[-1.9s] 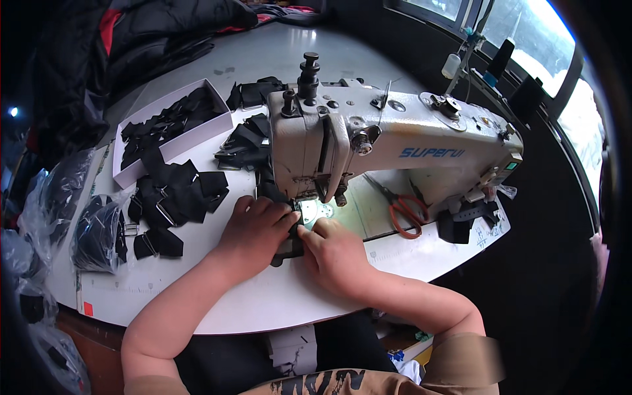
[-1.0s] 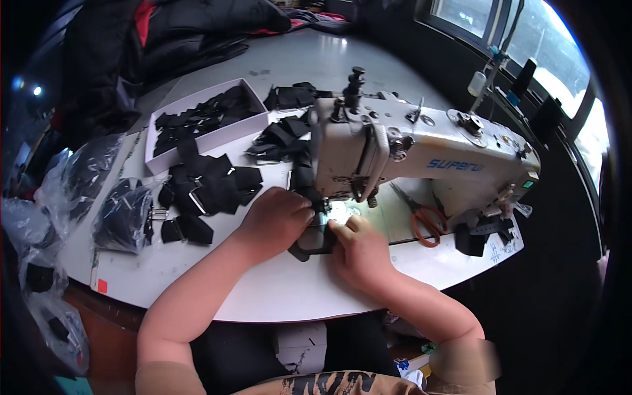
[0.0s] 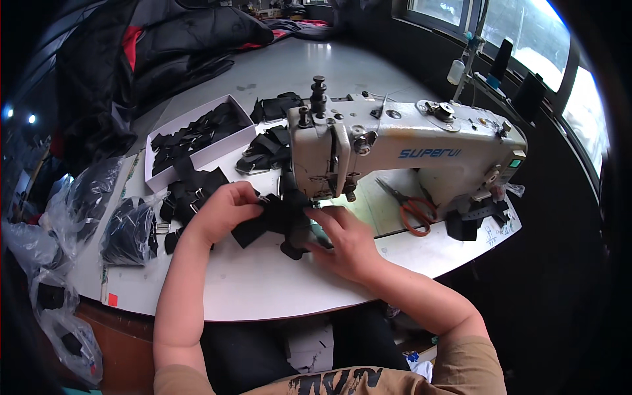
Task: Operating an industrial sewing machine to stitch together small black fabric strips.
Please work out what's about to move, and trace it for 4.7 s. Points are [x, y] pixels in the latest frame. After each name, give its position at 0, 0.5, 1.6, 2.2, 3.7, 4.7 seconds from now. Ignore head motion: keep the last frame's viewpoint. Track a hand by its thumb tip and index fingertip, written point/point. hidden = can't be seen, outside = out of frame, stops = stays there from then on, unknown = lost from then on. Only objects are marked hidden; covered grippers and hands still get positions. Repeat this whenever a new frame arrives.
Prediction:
black fabric strap with metal buckle: [267, 217] [289, 229] [298, 226] [304, 233] [318, 233] [311, 230]
left hand: [259, 210]/[254, 206] [282, 224]/[287, 210] [293, 233]/[286, 229] [299, 227]/[287, 229] [313, 246]/[316, 227] [303, 244]/[313, 220]
right hand: [312, 239]/[309, 214] [318, 234]/[321, 224] [318, 226]/[316, 222] [318, 234]/[330, 234] [333, 231]/[331, 220] [325, 244]/[322, 231]

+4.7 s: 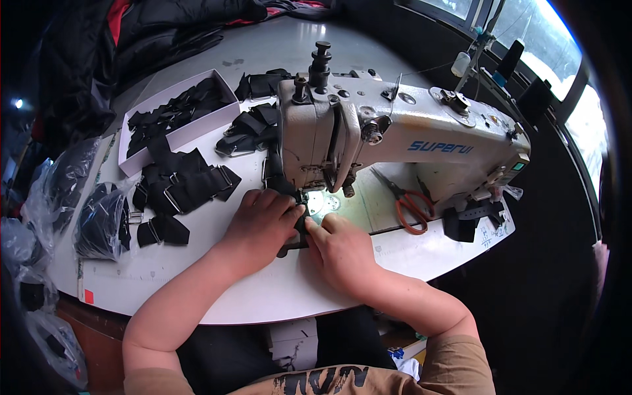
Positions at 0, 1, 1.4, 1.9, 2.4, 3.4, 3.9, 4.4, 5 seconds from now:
black fabric strap with metal buckle: [298, 223] [295, 215] [284, 196] [282, 189] stops
black fabric strap with metal buckle: [222, 182] [222, 182] [222, 182] [226, 180] [242, 210] [277, 244] [283, 238] [288, 231] [298, 230]
left hand: [289, 237]/[301, 211] [283, 225]/[295, 212] [271, 209]/[275, 202] [224, 187]/[217, 169] [245, 195]/[239, 190] [271, 226]/[280, 215] [273, 223]/[277, 219] [273, 217]/[280, 216] [291, 227]/[285, 221]
right hand: [313, 238]/[309, 223] [320, 238]/[308, 220] [322, 238]/[309, 209] [320, 233]/[309, 213] [315, 228]/[306, 213] [316, 233]/[306, 226] [291, 256]/[293, 241] [298, 238]/[309, 232] [304, 224]/[316, 227]

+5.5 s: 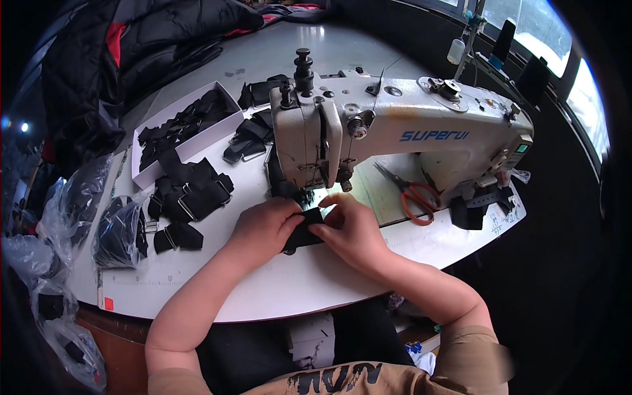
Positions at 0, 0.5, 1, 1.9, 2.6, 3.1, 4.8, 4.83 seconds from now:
black fabric strap with metal buckle: [303, 228] [312, 227] [316, 225] [307, 226] [306, 226] [307, 227] [294, 197] [293, 195]
left hand: [299, 220]/[295, 214] [307, 231]/[302, 218] [309, 240]/[306, 218] [305, 239]/[309, 219] [304, 236]/[308, 212] [300, 237]/[309, 214] [285, 214]/[290, 203] [284, 213]/[287, 202]
right hand: [313, 226]/[324, 216] [318, 228]/[327, 215] [321, 224]/[328, 210] [322, 231]/[319, 212] [321, 233]/[319, 221] [320, 238]/[318, 226] [320, 226]/[317, 213] [321, 226]/[318, 214]

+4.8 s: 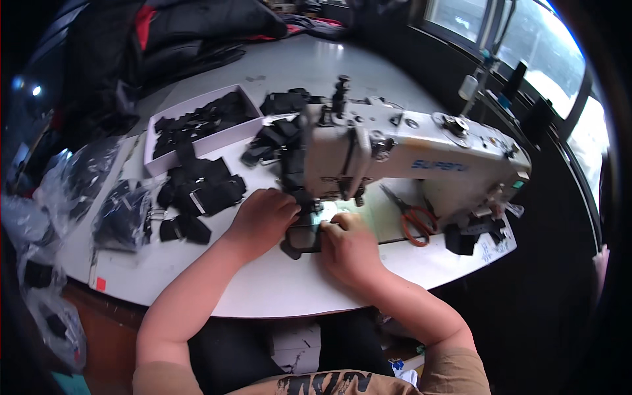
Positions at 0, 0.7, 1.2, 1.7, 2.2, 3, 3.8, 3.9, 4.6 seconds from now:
black fabric strap with metal buckle: [229, 189] [231, 190] [239, 201] [309, 231] [306, 234] [306, 237] [316, 238] stops
left hand: [290, 221]/[294, 211] [240, 207]/[230, 181] [250, 204]/[247, 193] [289, 243]/[301, 245] [291, 234]/[293, 218] [306, 240]/[308, 206] [306, 241]/[300, 210] [307, 241]/[300, 211] [306, 236]/[303, 229]
right hand: [324, 237]/[323, 225] [327, 231]/[325, 227] [320, 234]/[319, 229] [315, 228]/[310, 224] [319, 229]/[315, 224] [324, 238]/[327, 208] [323, 242]/[319, 232] [323, 243]/[320, 232] [330, 218]/[320, 227]

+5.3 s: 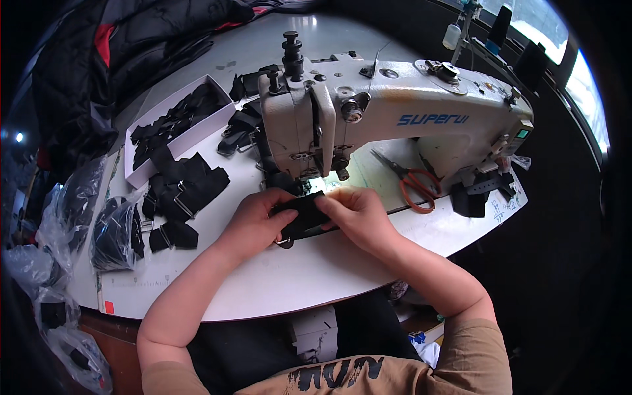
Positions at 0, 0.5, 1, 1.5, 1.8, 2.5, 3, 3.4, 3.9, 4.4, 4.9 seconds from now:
left hand: [295, 216]/[297, 207] [300, 211]/[297, 209] [303, 228]/[304, 212] [299, 224]/[304, 205] [301, 225]/[305, 207] [300, 224]/[307, 204] [295, 221]/[304, 201] [294, 219]/[305, 198] [290, 212]/[302, 196] [289, 212]/[301, 197] [288, 216]/[302, 200]
right hand: [320, 199]/[317, 209] [310, 215]/[316, 216] [317, 213]/[325, 209] [321, 198]/[326, 202] [319, 211]/[321, 204] [322, 222]/[321, 211] [322, 231]/[314, 215] [319, 228]/[314, 210] [317, 227]/[313, 206] [321, 224]/[312, 202] [334, 220]/[316, 206]

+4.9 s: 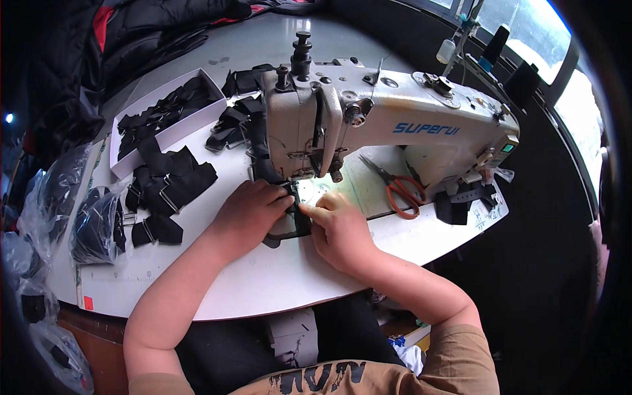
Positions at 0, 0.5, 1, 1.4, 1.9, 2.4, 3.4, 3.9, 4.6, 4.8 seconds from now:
black fabric strap with metal buckle: [291, 207] [288, 196] [271, 181] stops
black fabric strap with metal buckle: [175, 193] [175, 193] [170, 193] [167, 194] [209, 188] [280, 216] [283, 221] [295, 216] stops
left hand: [274, 216]/[288, 201] [273, 214]/[284, 197] [202, 182]/[200, 174] [179, 203]/[170, 186] [220, 191]/[219, 171] [268, 216]/[276, 201] [274, 212]/[273, 197] [276, 230]/[281, 216] [275, 227]/[290, 209] [273, 227]/[289, 208]
right hand: [320, 222]/[303, 208] [313, 223]/[301, 200] [321, 215]/[308, 209] [319, 213]/[308, 207] [302, 225]/[293, 215] [288, 236]/[297, 227] [301, 215]/[313, 216] [308, 208]/[317, 210] [310, 210]/[320, 214] [312, 212]/[322, 215]

